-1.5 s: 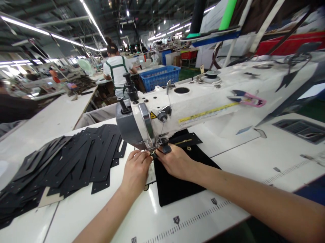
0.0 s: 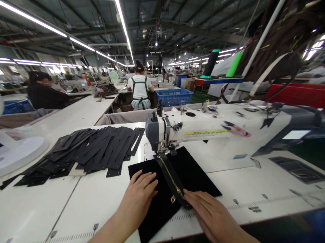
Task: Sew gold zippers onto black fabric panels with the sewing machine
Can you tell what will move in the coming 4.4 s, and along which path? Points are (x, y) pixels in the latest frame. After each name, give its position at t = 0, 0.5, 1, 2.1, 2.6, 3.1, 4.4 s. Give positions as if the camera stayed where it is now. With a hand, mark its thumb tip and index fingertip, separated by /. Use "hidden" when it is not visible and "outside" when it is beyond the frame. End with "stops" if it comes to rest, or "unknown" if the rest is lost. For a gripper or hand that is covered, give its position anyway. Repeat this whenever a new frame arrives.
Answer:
black fabric panel with gold zipper: (173, 186) (175, 187) (174, 187) (179, 195) (175, 188) (184, 173) (182, 186)
left hand: (155, 190)/(162, 183) (171, 171)/(171, 168) (168, 170)/(169, 167) (174, 177)/(178, 173) (171, 165)/(172, 166) (159, 182)/(160, 188) (155, 174)/(160, 169)
right hand: (198, 206)/(182, 195) (189, 167)/(181, 171) (188, 169)/(179, 170) (187, 174)/(177, 174) (184, 178)/(174, 173) (182, 160)/(182, 159) (191, 157)/(185, 154)

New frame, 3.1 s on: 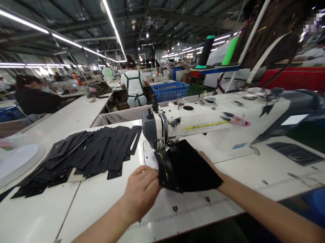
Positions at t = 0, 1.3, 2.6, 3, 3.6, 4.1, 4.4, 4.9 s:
black fabric panel with gold zipper: (185, 169) (184, 181) (182, 185) (182, 184) (179, 175) (178, 172) (179, 169) (178, 165)
left hand: (160, 182)/(163, 188) (156, 172)/(161, 166) (159, 169)/(164, 162) (158, 168)/(163, 162) (158, 168)/(163, 162) (160, 168)/(165, 165) (160, 169)/(164, 166) (161, 177)/(168, 172)
right hand: (182, 155)/(183, 154) (191, 152)/(184, 149) (168, 164)/(163, 156) (167, 165)/(163, 156) (166, 168)/(162, 158) (169, 169)/(162, 159) (169, 173)/(163, 165) (169, 178)/(166, 171)

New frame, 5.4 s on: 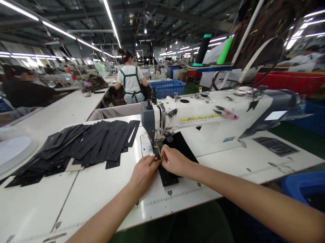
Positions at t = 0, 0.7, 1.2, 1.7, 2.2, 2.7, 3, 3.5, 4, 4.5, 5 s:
black fabric panel with gold zipper: (175, 153) (178, 156) (178, 155) (177, 152) (172, 150) (171, 146) (168, 150) (170, 144) (173, 145) (173, 143) (171, 143)
left hand: (156, 166)/(163, 162) (161, 171)/(166, 164) (161, 169)/(165, 163) (158, 162)/(162, 161) (156, 154)/(160, 153) (154, 148)/(157, 150) (155, 153)/(160, 152) (152, 160)/(160, 155) (157, 153)/(159, 155) (158, 151)/(159, 153) (155, 154)/(158, 153)
right hand: (166, 161)/(163, 158) (171, 179)/(166, 178) (168, 169)/(163, 156) (165, 165)/(161, 152) (162, 155)/(157, 146) (161, 147)/(158, 144) (160, 144)/(162, 146) (163, 158)/(159, 152) (163, 155)/(159, 153) (162, 152)/(157, 152) (162, 152)/(157, 150)

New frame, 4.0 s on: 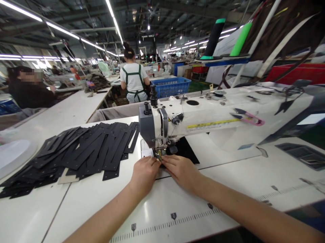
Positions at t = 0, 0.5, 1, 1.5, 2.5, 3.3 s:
black fabric panel with gold zipper: (177, 154) (177, 151) (175, 151) (174, 150) (172, 148) (178, 152)
left hand: (158, 163)/(160, 165) (159, 161)/(160, 163) (156, 165)/(159, 163) (156, 163)/(160, 162) (157, 157)/(157, 159) (171, 178)/(176, 169)
right hand: (165, 165)/(161, 162) (164, 161)/(159, 161) (164, 162)/(158, 159) (164, 159)/(158, 157) (163, 156)/(158, 158) (186, 166)/(183, 168)

